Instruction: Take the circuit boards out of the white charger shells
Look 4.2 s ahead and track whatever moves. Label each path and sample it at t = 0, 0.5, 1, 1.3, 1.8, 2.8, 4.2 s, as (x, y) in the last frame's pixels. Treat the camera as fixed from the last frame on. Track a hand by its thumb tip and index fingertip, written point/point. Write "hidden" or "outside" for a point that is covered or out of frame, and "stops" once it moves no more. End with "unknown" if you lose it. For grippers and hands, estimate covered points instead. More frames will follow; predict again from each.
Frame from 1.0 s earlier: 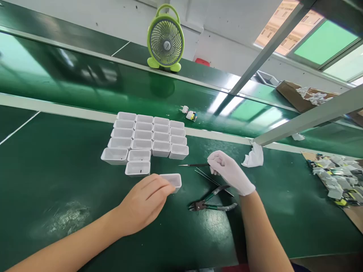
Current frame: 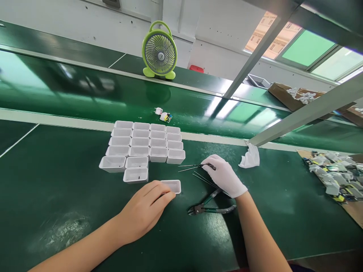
white charger shell: (171, 187) (172, 186) (172, 185) (172, 185) (172, 184) (171, 185) (169, 197)
circuit board with white plug: (286, 139) (286, 139) (286, 139) (286, 139) (286, 139) (286, 139) (201, 183)
left hand: (164, 198)/(177, 198) (161, 196)/(174, 194) (159, 194)/(172, 190) (162, 194)/(172, 191) (161, 194)/(172, 192) (166, 203)/(178, 193) (171, 203)/(166, 189)

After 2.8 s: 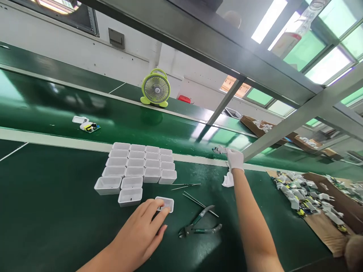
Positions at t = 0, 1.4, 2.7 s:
white charger shell: (165, 204) (162, 217) (164, 222)
circuit board with white plug: (220, 150) (197, 198) (188, 221)
left hand: (159, 224)/(171, 212) (164, 224)/(159, 210) (162, 236)/(172, 203)

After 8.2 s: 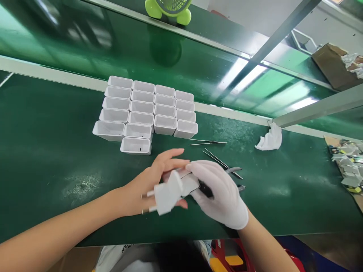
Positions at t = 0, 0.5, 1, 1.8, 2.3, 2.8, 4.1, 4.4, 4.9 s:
white charger shell: (188, 183) (185, 167) (182, 172) (179, 168) (186, 166) (194, 164) (186, 180) (190, 183) (183, 174)
circuit board with white plug: (169, 193) (174, 160) (176, 173) (177, 162) (197, 166) (219, 171) (174, 180) (176, 180) (167, 179)
left hand: (182, 201)/(182, 150) (170, 167)/(178, 153) (165, 175)/(189, 172) (181, 187)/(172, 144) (148, 188)/(148, 145) (153, 187)/(157, 152) (184, 197)/(179, 157) (180, 194)/(175, 160) (174, 191)/(154, 176)
right hand: (191, 184)/(186, 165) (184, 173)/(188, 148) (187, 173)/(188, 150) (187, 174)/(174, 168) unknown

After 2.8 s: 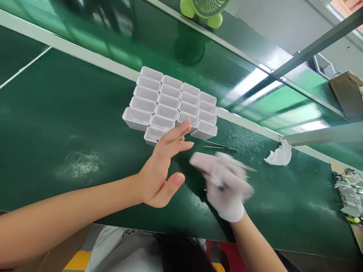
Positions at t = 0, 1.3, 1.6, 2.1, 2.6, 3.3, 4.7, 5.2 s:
white charger shell: (209, 165) (205, 178) (210, 181) (206, 172) (202, 164) (202, 166) (198, 157) (201, 158)
circuit board with white plug: (234, 175) (193, 175) (196, 177) (190, 174) (190, 165) (189, 166) (185, 159) (188, 162)
metal tweezers: (221, 147) (221, 147) (221, 147) (221, 147) (215, 151) (245, 165) (230, 177) (236, 179)
left hand: (184, 178)/(197, 146) (201, 193)/(204, 155) (198, 191)/(200, 157) (196, 186)/(186, 168) (187, 171)/(196, 162) (189, 170)/(195, 163) (188, 164)/(191, 157) (187, 167)/(195, 158)
right hand: (202, 171)/(197, 169) (203, 188)/(220, 181) (206, 192)/(233, 191) (211, 179)/(222, 166) (218, 153)/(215, 152) (257, 151)/(256, 146) (241, 171)/(214, 172) (252, 172)/(219, 175)

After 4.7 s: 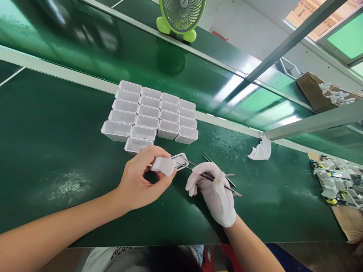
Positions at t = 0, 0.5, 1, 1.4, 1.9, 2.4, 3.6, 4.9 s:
white charger shell: (179, 162) (182, 163) (184, 178) (184, 185) (184, 188) (184, 192) (185, 200) (184, 174)
circuit board with white plug: (167, 165) (169, 168) (170, 183) (169, 190) (169, 193) (168, 197) (171, 203) (174, 179)
metal tweezers: (210, 178) (216, 178) (227, 191) (225, 194) (226, 194) (223, 192) (214, 194) (227, 201)
left hand: (171, 169)/(172, 163) (170, 172)/(175, 163) (164, 184)/(180, 177) (162, 192)/(178, 183) (161, 193)/(180, 186) (161, 196)/(178, 191) (161, 204)/(178, 201) (169, 183)/(178, 174)
right hand: (219, 171)/(195, 175) (228, 170)/(200, 177) (257, 182)/(210, 206) (253, 184)/(207, 212) (253, 184)/(208, 213) (244, 178)/(208, 215) (233, 177)/(200, 215) (235, 206)/(204, 205)

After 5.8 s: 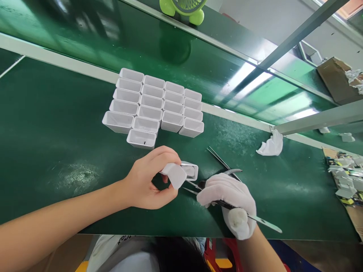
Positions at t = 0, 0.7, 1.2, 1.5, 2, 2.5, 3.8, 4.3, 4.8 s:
circuit board with white plug: (178, 175) (176, 177) (169, 168) (173, 179) (173, 183) hidden hidden hidden hidden
metal tweezers: (230, 206) (270, 184) (240, 166) (202, 158) (197, 163) stops
white charger shell: (141, 139) (141, 139) (141, 139) (141, 139) (141, 139) (141, 139) (165, 157) (167, 156) (168, 156)
left hand: (173, 178)/(183, 169) (171, 179)/(182, 172) (169, 173)/(178, 164) (168, 179)/(179, 170) (167, 184)/(181, 177) (170, 166)/(177, 147) (169, 168)/(177, 150) (172, 164)/(177, 148) (167, 167)/(180, 148)
right hand: (234, 218)/(201, 206) (299, 178)/(241, 184) (250, 163)/(228, 158) (210, 163)/(195, 157) (192, 185)/(199, 160) (222, 130)/(228, 121) (227, 138)/(232, 129) unknown

